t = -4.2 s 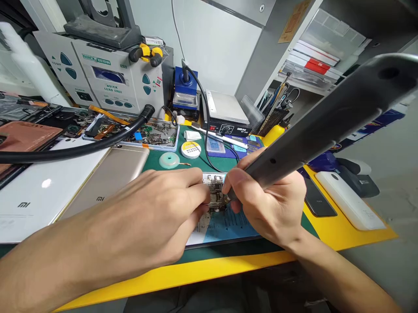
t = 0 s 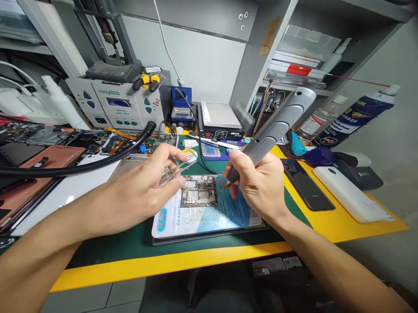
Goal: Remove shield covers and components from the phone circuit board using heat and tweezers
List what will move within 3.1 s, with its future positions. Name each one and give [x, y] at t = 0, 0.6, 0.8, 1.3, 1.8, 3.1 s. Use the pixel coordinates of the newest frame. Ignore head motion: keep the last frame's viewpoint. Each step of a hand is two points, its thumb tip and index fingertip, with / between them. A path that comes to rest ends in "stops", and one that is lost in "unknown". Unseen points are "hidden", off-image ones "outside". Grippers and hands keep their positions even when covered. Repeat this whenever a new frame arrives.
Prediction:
grey pen-shaped electric tool: [268, 136] [267, 135] [267, 136] [274, 136] [260, 130] [258, 127]
metal tweezers: [175, 172] [174, 187] [178, 199] [184, 202] [183, 202] [189, 203]
left hand: [189, 178]/[185, 164] [186, 187]/[183, 192] [190, 199]/[191, 205] [184, 200]/[192, 204] [182, 200]/[186, 204] [185, 201]/[191, 201]
right hand: [221, 145]/[234, 171] [233, 140]/[240, 161] [233, 142]/[241, 164] [224, 156]/[236, 177] [206, 167]/[219, 182] [203, 170]/[216, 191]

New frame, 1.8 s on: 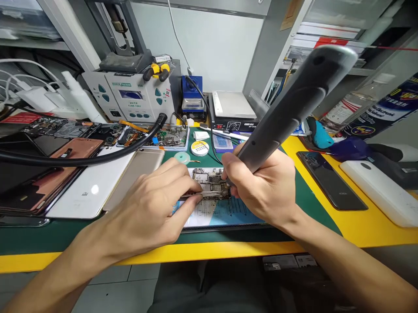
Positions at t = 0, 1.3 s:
right hand: [219, 158]/[233, 175] [216, 162]/[230, 184]

